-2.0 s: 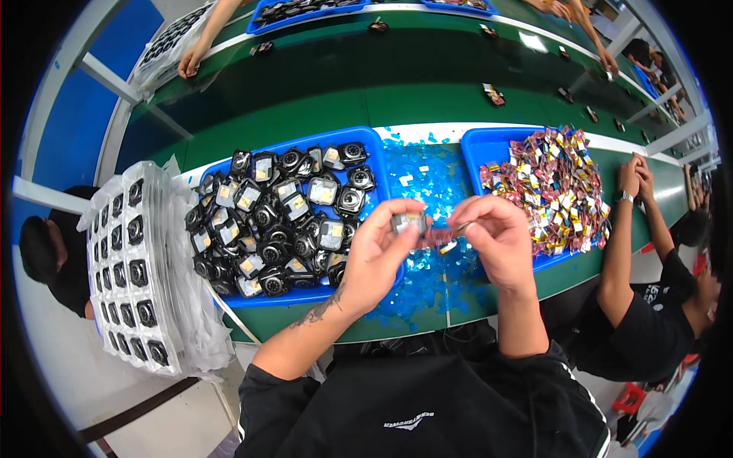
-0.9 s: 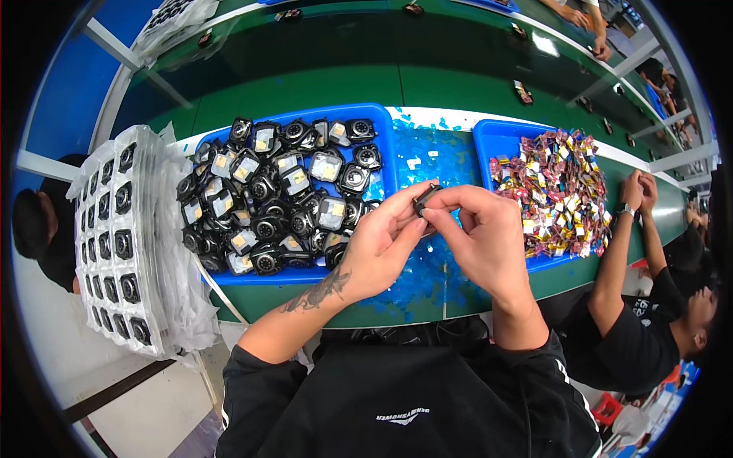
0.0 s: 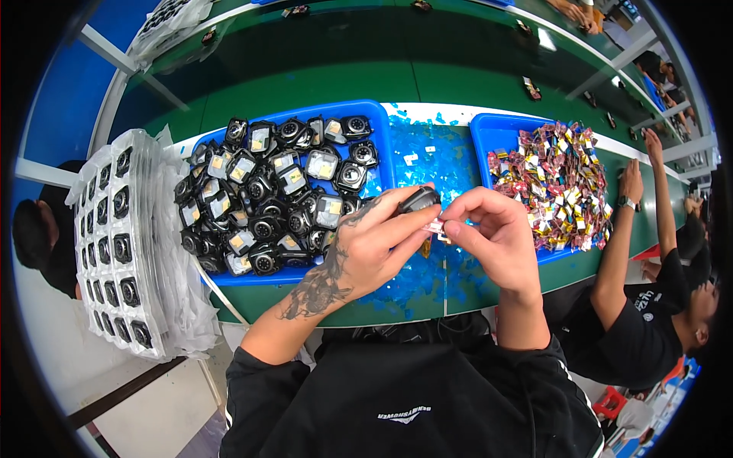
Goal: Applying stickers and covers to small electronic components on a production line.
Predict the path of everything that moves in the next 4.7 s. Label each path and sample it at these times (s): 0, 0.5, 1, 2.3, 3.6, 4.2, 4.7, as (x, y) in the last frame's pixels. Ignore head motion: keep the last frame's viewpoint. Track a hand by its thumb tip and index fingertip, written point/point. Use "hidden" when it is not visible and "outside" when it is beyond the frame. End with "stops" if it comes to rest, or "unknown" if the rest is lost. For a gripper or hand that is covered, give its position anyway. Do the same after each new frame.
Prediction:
black smartwatch casing: (419, 200) (425, 200) (425, 207) (528, 94) stops
red circuit board with battery: (435, 228) (442, 219) (432, 212) (523, 89) stops
black smartwatch casing: hidden hidden hidden (329, 163) (409, 215) (404, 219) (401, 228)
left hand: (421, 228)/(435, 204) (424, 228)/(436, 210) (423, 226)/(436, 190) (333, 164)/(333, 135) (442, 247)/(441, 234) (434, 235)/(431, 228) (434, 234)/(437, 230)
right hand: (448, 227)/(446, 216) (441, 226)/(449, 203) (442, 219)/(459, 187) (518, 117)/(516, 114) (448, 225)/(458, 216) (444, 222)/(452, 214) (450, 221)/(445, 208)

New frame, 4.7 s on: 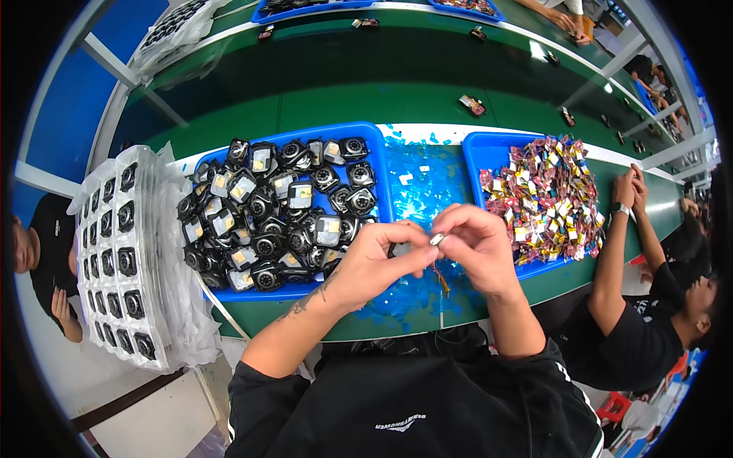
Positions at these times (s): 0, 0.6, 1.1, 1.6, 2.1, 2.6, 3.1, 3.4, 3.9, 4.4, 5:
black smartwatch casing: (399, 245) (421, 208) (403, 212) (400, 221) (399, 218) (417, 207) (407, 210) (408, 214) (415, 223) (411, 207) (411, 224)
red circuit board with battery: (439, 258) (418, 243) (426, 227) (434, 236) (433, 242) (423, 232) hidden hidden hidden (426, 235) (427, 246)
left hand: (430, 250)/(433, 246) (413, 234)/(418, 190) (409, 227)/(418, 209) (416, 233)/(415, 225) (408, 228)/(412, 213) (410, 232)/(413, 182) (415, 235)/(416, 185) (414, 235)/(421, 185) (412, 240)/(405, 180) (404, 232)/(432, 215) (416, 242)/(424, 228)
right hand: (445, 237)/(440, 225) (421, 230)/(423, 219) (434, 224)/(435, 215) (431, 230)/(431, 217) (424, 227)/(422, 211) (422, 221)/(425, 211) (415, 225)/(418, 215) (418, 223)/(428, 220) (408, 226)/(433, 200) (434, 240)/(436, 227) (435, 237)/(445, 220)

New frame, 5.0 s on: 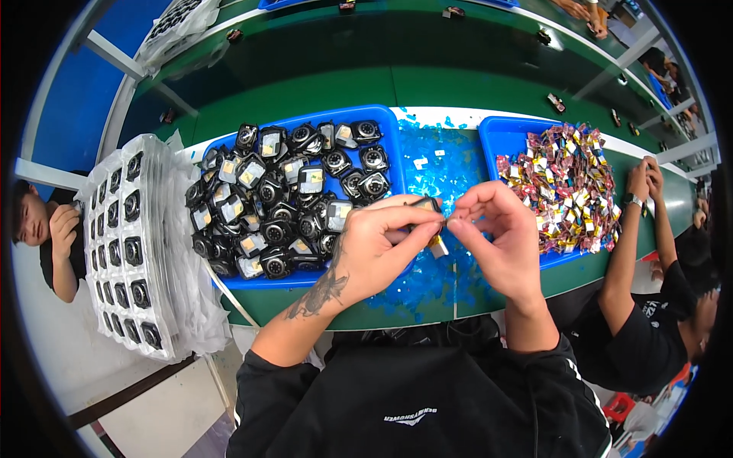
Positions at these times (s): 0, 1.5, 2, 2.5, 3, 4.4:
black smartwatch casing: (424, 210) (439, 81) (490, 87) stops
red circuit board with battery: (441, 234) (429, 78) (484, 79) stops
black smartwatch casing: hidden hidden (348, 176) (361, 170) (389, 186) (411, 208)
red circuit board with battery: hidden hidden hidden hidden (473, 223) (447, 223)
left hand: (429, 229)/(438, 214) (306, 185)/(307, 164) (356, 177)/(357, 162) (369, 176)/(365, 139) (424, 219)/(428, 190) (442, 232)/(438, 225)
right hand: (449, 224)/(459, 207) (447, 90)/(452, 64) (512, 165)/(512, 155) (519, 154)/(526, 152) (501, 199)/(509, 195) (447, 214)/(454, 206)

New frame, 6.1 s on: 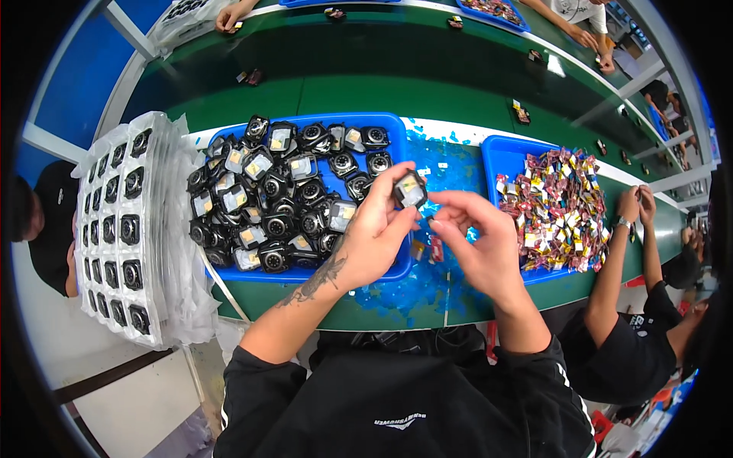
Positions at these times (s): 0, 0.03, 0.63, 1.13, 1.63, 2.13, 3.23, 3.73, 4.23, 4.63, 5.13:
black smartwatch casing: (410, 190) (417, 191) (429, 190) (432, 196) (427, 193) (431, 207) (445, 111) (454, 108) (466, 104) stops
red circuit board with battery: (434, 247) (434, 243) (437, 222) (438, 231) (437, 222) (441, 202) (435, 107) (460, 90) stops
black watch bezel frame: hidden hidden hidden hidden hidden hidden hidden hidden (275, 133) (316, 132) (393, 191)
black smartwatch casing: hidden hidden hidden hidden hidden hidden hidden hidden hidden (377, 146) (427, 189)
left hand: (408, 209)/(407, 162) (411, 212)/(412, 165) (420, 219)/(426, 179) (420, 219)/(427, 181) (424, 228)/(439, 203) (434, 231)/(438, 213) (329, 168)/(319, 130) (304, 163)/(292, 144) (255, 135)/(262, 115) (302, 134)/(314, 123) (383, 172)/(393, 161)
right hand: (440, 225)/(435, 212) (438, 222)/(436, 211) (430, 207)/(434, 199) (432, 208)/(448, 208) (452, 225)/(450, 216) (447, 225)/(459, 207) (445, 122)/(450, 96) (424, 115)/(423, 106) (317, 167)/(315, 167) (389, 152)/(384, 135) (445, 182)/(427, 164)

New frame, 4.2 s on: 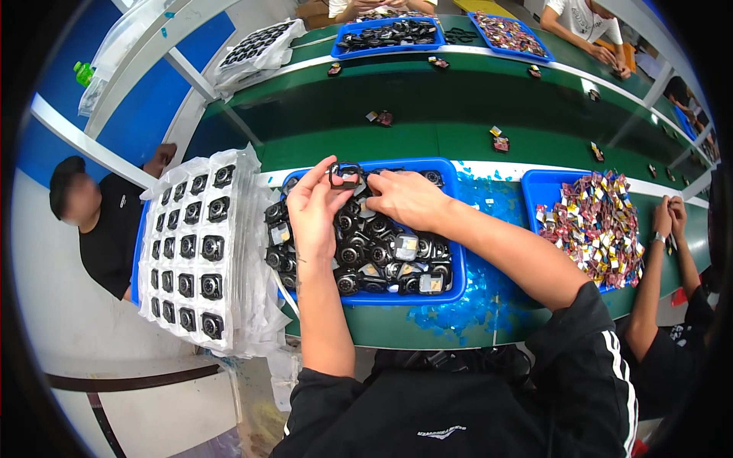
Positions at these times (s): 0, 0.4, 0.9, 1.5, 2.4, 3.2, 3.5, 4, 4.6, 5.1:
black watch bezel frame: (345, 176) (381, 176) (447, 223) (457, 241) (470, 237) (481, 263) (494, 258) (492, 255) (461, 254) (456, 235)
black smartwatch casing: hidden (432, 186) (474, 220) (463, 242) (471, 238) (481, 264) (495, 260) (492, 256) (461, 254) (456, 235)
red circuit board with battery: hidden hidden hidden hidden hidden hidden hidden hidden (545, 212) (575, 204)
left hand: (327, 178)/(332, 160) (369, 177)/(378, 168) (438, 208)/(446, 199) (447, 211)/(472, 216) (463, 239)/(471, 224) (469, 245)/(486, 252) (489, 266)/(488, 247) (475, 264)/(480, 249) (466, 245)/(465, 242) (458, 233)/(460, 214)
right hand: (380, 206)/(379, 206) (442, 191)/(437, 177) (488, 213)/(473, 199) (470, 238)/(466, 227) (476, 236)/(474, 218) (481, 271)/(474, 248) (491, 264)/(496, 246) (499, 259)/(503, 244) (546, 215)/(550, 208) (581, 198)/(575, 187)

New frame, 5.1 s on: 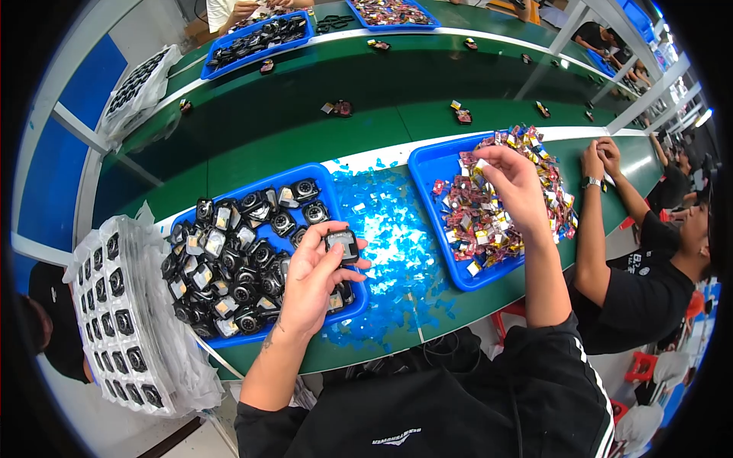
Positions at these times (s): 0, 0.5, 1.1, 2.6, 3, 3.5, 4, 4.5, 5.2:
black watch bezel frame: (341, 246) (341, 248) (340, 246) (359, 254) (359, 252) (369, 255) (371, 257) (367, 256) (368, 271)
black smartwatch casing: (341, 246) (342, 251) (340, 248) (359, 255) (359, 253) (369, 256) (371, 258) (367, 257) (370, 273)
red circuit board with battery: (478, 174) (426, 246) (375, 259) (383, 270) (384, 267) (392, 272) (393, 274) (390, 271) (378, 283)
left hand: (341, 244)/(341, 221) (379, 275)/(374, 246) (373, 272)/(368, 261) (380, 283)/(375, 274) (383, 280)/(377, 272) (387, 282)/(383, 273) (386, 282)/(382, 272) (385, 280)/(384, 278) (365, 274)/(368, 251)
right hand: (483, 166)/(475, 154) (440, 220)/(437, 209) (393, 269)/(394, 245) (391, 267)/(391, 260) (392, 266)/(394, 257) (395, 269)/(396, 261) (395, 270)/(399, 263) (402, 264)/(392, 246) (389, 280)/(386, 272)

